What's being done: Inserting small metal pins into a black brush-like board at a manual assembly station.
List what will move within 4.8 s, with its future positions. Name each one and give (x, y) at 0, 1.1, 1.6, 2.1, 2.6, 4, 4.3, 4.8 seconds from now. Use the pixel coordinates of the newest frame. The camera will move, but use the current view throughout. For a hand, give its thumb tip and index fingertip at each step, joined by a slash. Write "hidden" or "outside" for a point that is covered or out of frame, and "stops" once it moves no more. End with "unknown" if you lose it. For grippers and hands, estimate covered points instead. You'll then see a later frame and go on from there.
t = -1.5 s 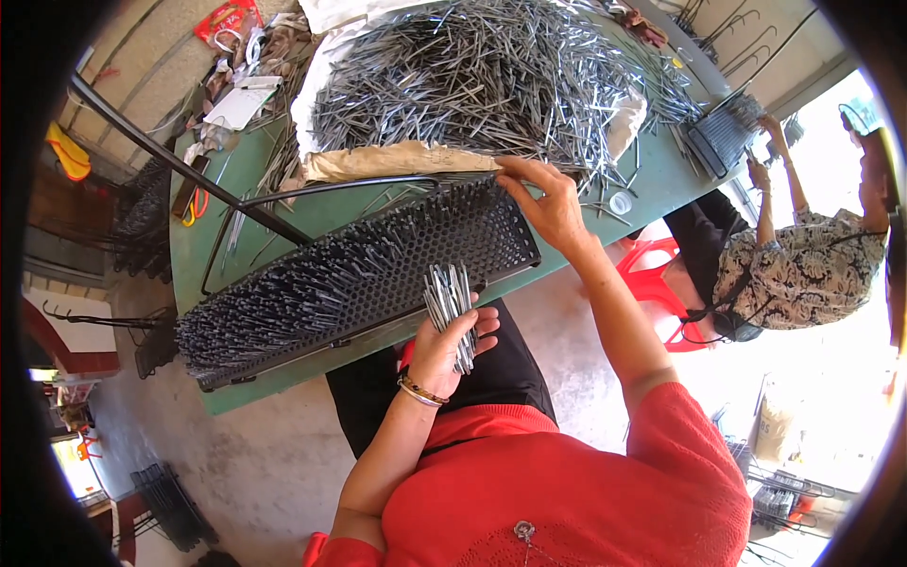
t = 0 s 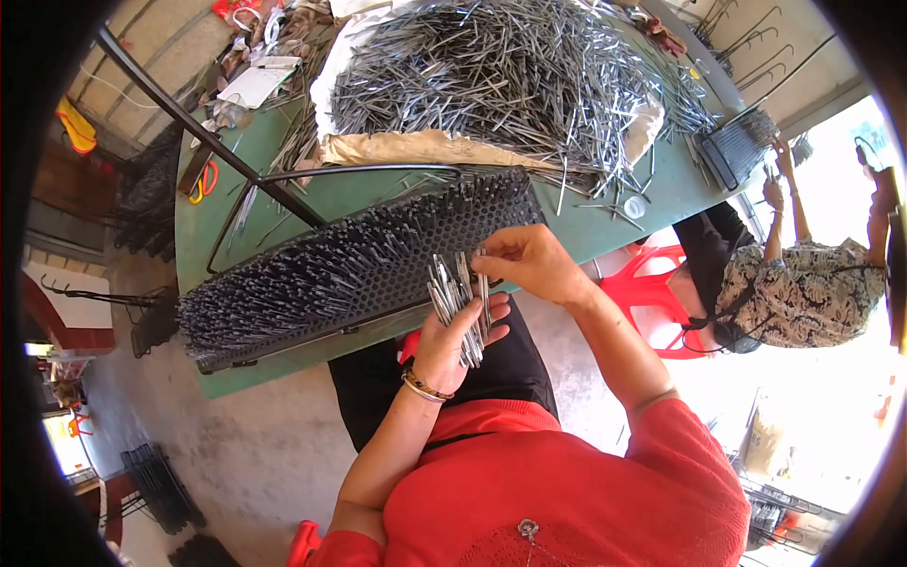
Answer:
right hand: (477, 266)/(483, 264) (456, 205)/(454, 185) (459, 220)/(459, 203) (478, 250)/(482, 252) (490, 175)/(489, 169) (463, 198)/(466, 187) (466, 260)/(474, 260) (503, 179)/(506, 171)

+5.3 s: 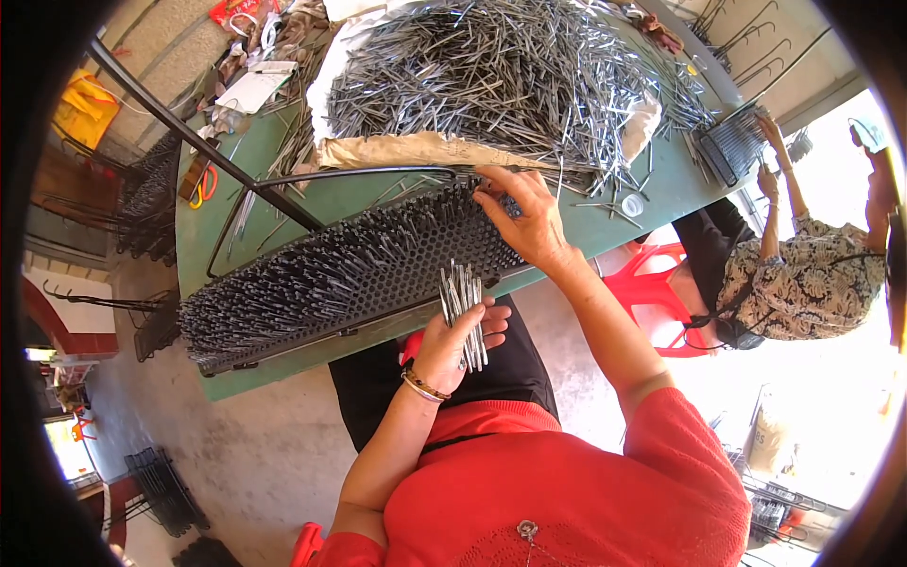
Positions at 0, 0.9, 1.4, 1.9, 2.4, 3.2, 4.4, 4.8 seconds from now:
right hand: (483, 198)/(482, 177) (482, 262)/(477, 263) (528, 184)/(520, 192) (502, 211)/(498, 219) (518, 169)/(516, 159) (501, 194)/(500, 182) (508, 195)/(504, 178) (504, 190)/(494, 172)

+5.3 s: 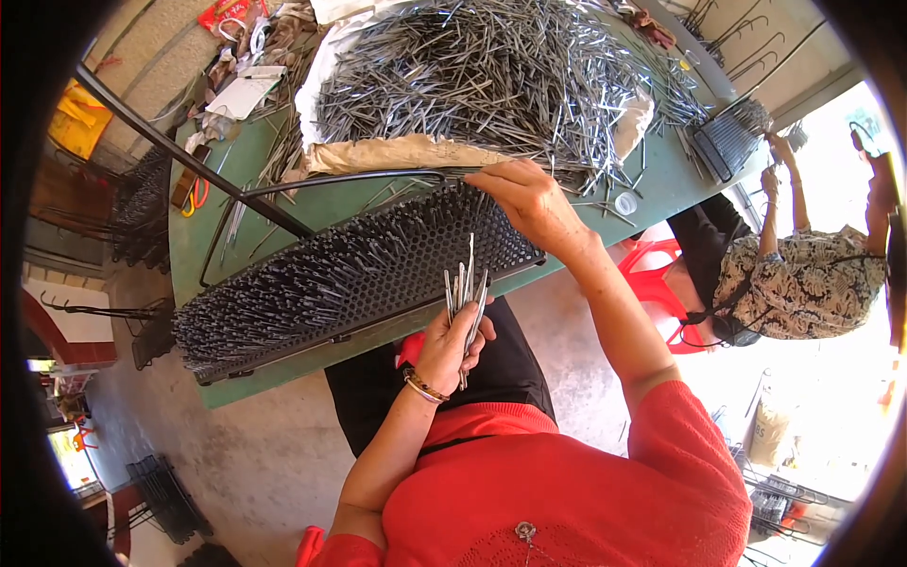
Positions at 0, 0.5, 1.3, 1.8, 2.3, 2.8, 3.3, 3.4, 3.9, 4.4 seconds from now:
right hand: (498, 194)/(477, 178) (481, 235)/(481, 217) (514, 185)/(515, 172) (513, 181)/(513, 170) (521, 169)/(520, 162) (527, 173)/(528, 165) (516, 182)/(523, 170) (513, 187)/(519, 171) (521, 185)/(521, 171) (517, 192)/(520, 180)

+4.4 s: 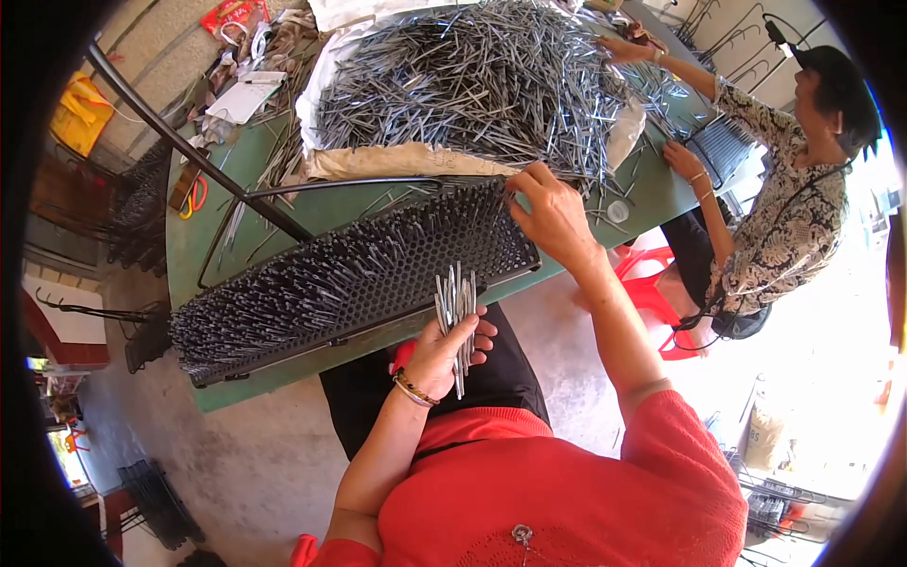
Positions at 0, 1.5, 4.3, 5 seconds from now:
right hand: (513, 199)/(516, 188) (493, 238)/(498, 232) (425, 235)/(417, 220) (428, 239)/(424, 223)

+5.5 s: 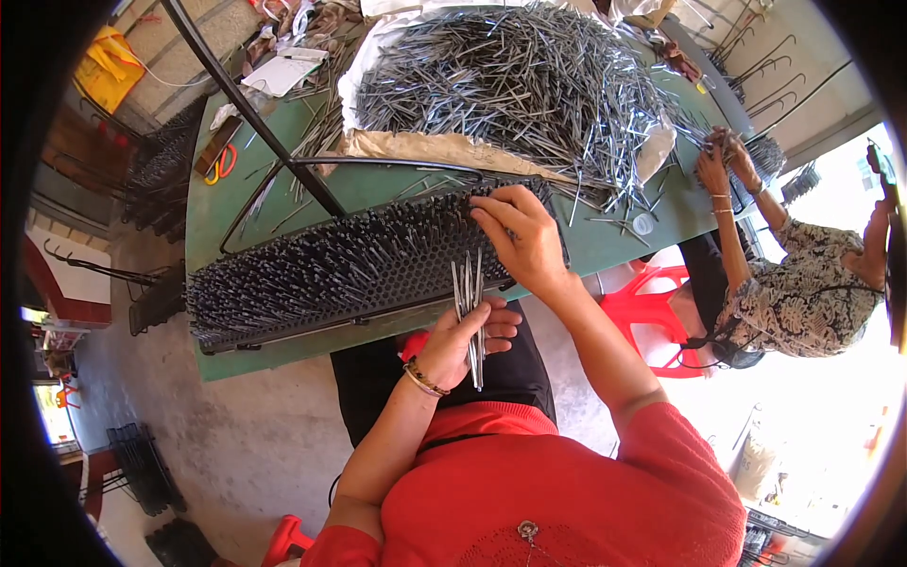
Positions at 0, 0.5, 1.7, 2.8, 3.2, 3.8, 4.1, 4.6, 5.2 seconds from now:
bundle of thin metal pins: (471, 315) (482, 318) (476, 321) (478, 320) (481, 319) (486, 323) (490, 330) (485, 338) (492, 340)
left hand: (485, 303)/(502, 302) (499, 311)/(519, 309) (485, 300)/(503, 303) (490, 302)/(507, 303) (494, 298)/(510, 300) (504, 308)/(524, 309) (508, 306)/(530, 310) (501, 312)/(522, 316) (497, 319)/(521, 320)
right hand: (478, 220)/(478, 204) (495, 243)/(490, 251) (501, 206)/(501, 191) (491, 220)/(489, 200) (498, 219)/(498, 202) (492, 266)/(489, 270) (519, 243)/(510, 246) (530, 185)/(527, 174) (518, 191)/(517, 181)

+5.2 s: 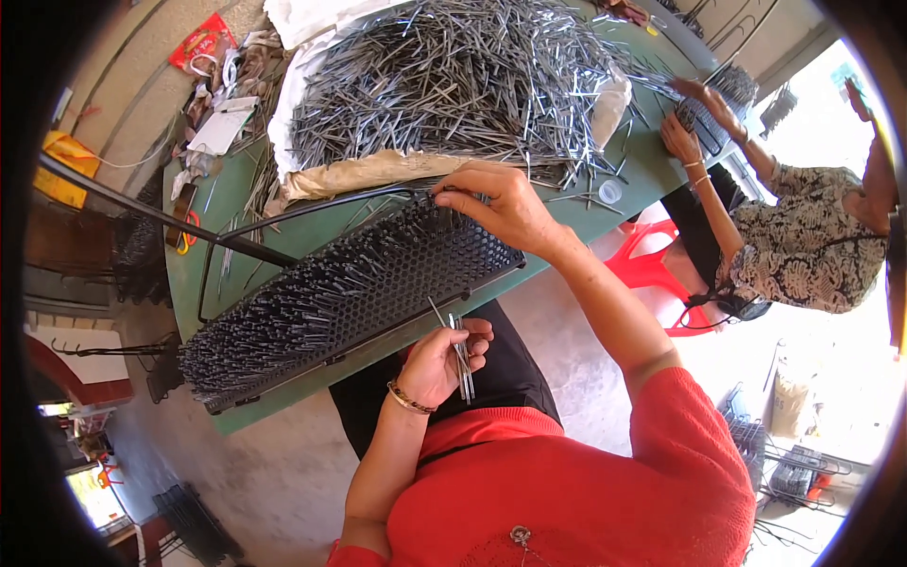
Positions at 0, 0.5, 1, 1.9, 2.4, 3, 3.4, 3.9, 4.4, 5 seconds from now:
bundle of thin metal pins: (461, 354) (462, 355) (452, 353) (466, 354) (470, 337) (462, 329) (477, 333) (489, 200) (484, 201) (476, 207)
left hand: (462, 333)/(488, 328) (463, 333)/(488, 325) (464, 329)/(484, 327) (480, 337)/(501, 337) (470, 315)/(488, 304) (464, 309)/(489, 302) (487, 327)/(507, 318) (490, 334)/(496, 307) stops
right hand: (445, 201)/(443, 190) (442, 212)/(437, 200) (443, 224)/(436, 203) (441, 300)/(441, 290) (478, 182)/(478, 169) (456, 216)/(461, 198) (473, 313)/(469, 311) (504, 186)/(501, 176) (497, 192)/(492, 180) (485, 211)/(480, 197)

